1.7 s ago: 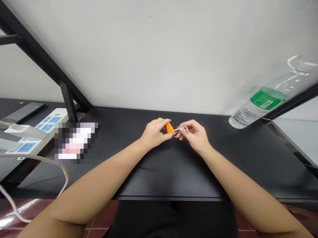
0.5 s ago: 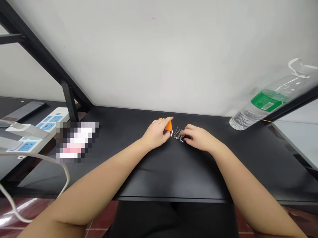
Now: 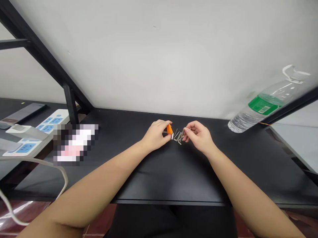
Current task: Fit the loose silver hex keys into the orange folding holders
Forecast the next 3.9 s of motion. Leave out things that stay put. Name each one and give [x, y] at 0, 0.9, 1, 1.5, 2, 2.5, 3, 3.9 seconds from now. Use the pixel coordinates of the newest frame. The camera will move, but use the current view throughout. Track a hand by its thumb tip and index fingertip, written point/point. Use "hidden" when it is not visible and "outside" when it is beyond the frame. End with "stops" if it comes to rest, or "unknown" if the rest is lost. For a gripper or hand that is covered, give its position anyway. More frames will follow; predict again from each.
silver hex key: [183, 134] [181, 129] [181, 129] [180, 129] [178, 130] [175, 135] hidden hidden
silver hex key: hidden hidden hidden hidden hidden hidden [180, 140] [178, 133]
left hand: [169, 134]/[173, 125] [171, 136]/[175, 128] [171, 137]/[174, 128] [172, 137]/[174, 129] [172, 135]/[172, 128] [172, 135]/[173, 128] [170, 134]/[174, 126] [174, 139]/[177, 129]
right hand: [184, 128]/[187, 131] [187, 127]/[187, 131] [187, 128]/[187, 131] [186, 129]/[185, 132] [182, 132]/[184, 136] [174, 133]/[179, 138] [184, 136]/[180, 135] [180, 133]/[181, 132]

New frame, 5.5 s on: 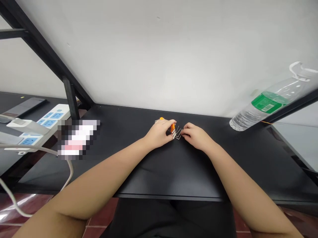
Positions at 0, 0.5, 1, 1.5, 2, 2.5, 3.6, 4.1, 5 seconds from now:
orange hex key holder: [172, 128] [173, 128] [175, 132] [175, 133] [175, 134] [175, 133] [174, 131] [174, 131] [174, 134]
silver hex key: hidden hidden hidden hidden hidden hidden [184, 139] [181, 129] [179, 130]
left hand: [172, 134]/[177, 124] [173, 133]/[176, 123] [175, 138]/[180, 130] [175, 138]/[180, 132] [175, 139]/[179, 135] [176, 139]/[180, 133] [174, 136]/[179, 126] [174, 137]/[179, 128] [174, 139]/[181, 132]
right hand: [186, 135]/[180, 136] [187, 142]/[186, 144] [184, 131]/[185, 131] [184, 133]/[182, 134] [184, 134]/[180, 135] [181, 138]/[176, 136] [190, 140]/[189, 142] [184, 129]/[185, 129] [182, 132]/[179, 132]

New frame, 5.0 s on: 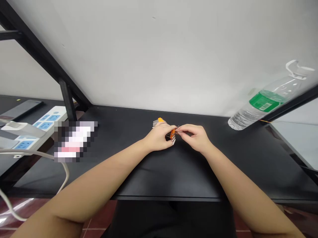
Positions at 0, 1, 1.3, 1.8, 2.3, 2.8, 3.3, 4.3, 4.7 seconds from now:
small silver hex key: hidden hidden hidden [181, 138] [183, 125] [180, 127] stops
left hand: [172, 139]/[179, 133] [173, 140]/[181, 132] [172, 137]/[179, 126] [173, 135]/[179, 123] [172, 137]/[180, 124] [173, 138]/[181, 125] [173, 139]/[180, 128] stops
right hand: [180, 132]/[177, 133] [177, 128]/[182, 131] [180, 134]/[175, 135] [183, 139]/[183, 142] [184, 126]/[185, 124] [183, 128]/[183, 126] [183, 131]/[181, 129] [187, 128]/[180, 128] [186, 130]/[178, 129]

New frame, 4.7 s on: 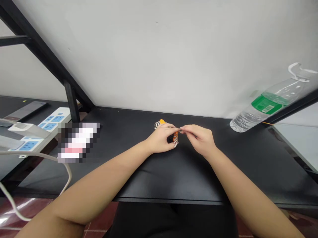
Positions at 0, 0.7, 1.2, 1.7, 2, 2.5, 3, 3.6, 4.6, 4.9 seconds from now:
orange hex key holder: [175, 136] [176, 137] [176, 138] [176, 138] [176, 138] [172, 128] [173, 130] [176, 135] stops
thin silver hex key: hidden hidden hidden hidden hidden [176, 131] [187, 136] [185, 129] [182, 129] [181, 131]
left hand: [175, 142]/[182, 132] [177, 142]/[182, 132] [177, 141]/[181, 132] [177, 141]/[181, 131] [176, 141]/[182, 131] [171, 133]/[175, 122] [174, 136]/[175, 123] [174, 140]/[179, 131] stops
right hand: [188, 132]/[180, 131] [182, 135]/[177, 136] [179, 133]/[178, 135] [181, 135]/[177, 135] [181, 134]/[176, 136] [184, 130]/[178, 128] [192, 139]/[190, 141] [185, 129]/[184, 123] [184, 130]/[181, 131] [182, 132]/[178, 132]

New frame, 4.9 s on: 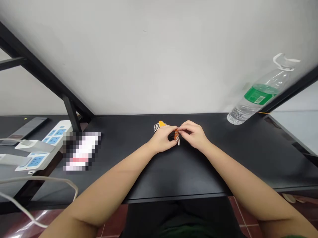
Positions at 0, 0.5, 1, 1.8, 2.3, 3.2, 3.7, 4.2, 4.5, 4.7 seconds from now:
orange hex key holder: [176, 135] [176, 135] [175, 131] [189, 129] [189, 121] [194, 121] stops
orange hex key holder: [162, 124] [162, 124] [162, 124] [163, 127] [173, 132] [178, 131] [177, 133] [168, 129] stops
bunch of silver hex keys: hidden hidden hidden hidden hidden [173, 127] [174, 128] [183, 122] [183, 129] [182, 128]
left hand: [176, 139]/[180, 132] [176, 140]/[180, 132] [176, 139]/[180, 125] [164, 130]/[162, 120] [173, 135]/[177, 120] [177, 137]/[178, 127] [179, 138]/[177, 130] [171, 132]/[170, 128] [164, 126]/[166, 125] [161, 123]/[160, 123]
right hand: [181, 131]/[177, 132] [177, 131]/[179, 132] [173, 136]/[175, 130] [188, 130]/[188, 126] [183, 128]/[182, 128] [178, 123]/[179, 133] [176, 125]/[179, 134] [183, 119]/[186, 129] [181, 127]/[184, 133] [183, 128]/[183, 128]

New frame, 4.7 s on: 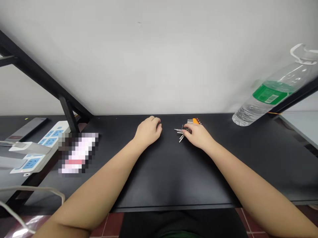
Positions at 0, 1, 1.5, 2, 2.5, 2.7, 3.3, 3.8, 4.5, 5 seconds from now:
orange hex key holder: [165, 132] [161, 135] [163, 134] [167, 133] [171, 137] [174, 137] [174, 137] [169, 134] stops
large silver hex key: hidden [186, 135] [186, 135] [175, 130] [178, 133] hidden hidden hidden hidden hidden
left hand: [160, 124]/[159, 124] [165, 142]/[163, 132] [165, 142]/[163, 133] [170, 140]/[170, 130] [175, 144]/[175, 134] [177, 145]/[177, 134] [178, 146]/[177, 130] [172, 140]/[171, 131] stops
right hand: [184, 130]/[183, 130] [198, 136]/[195, 137] [201, 127]/[196, 128] [186, 131]/[180, 133] [182, 134]/[175, 133] [180, 135]/[173, 134] [179, 133]/[172, 132] [186, 135]/[186, 135] [187, 128]/[182, 127] [188, 140]/[188, 142]

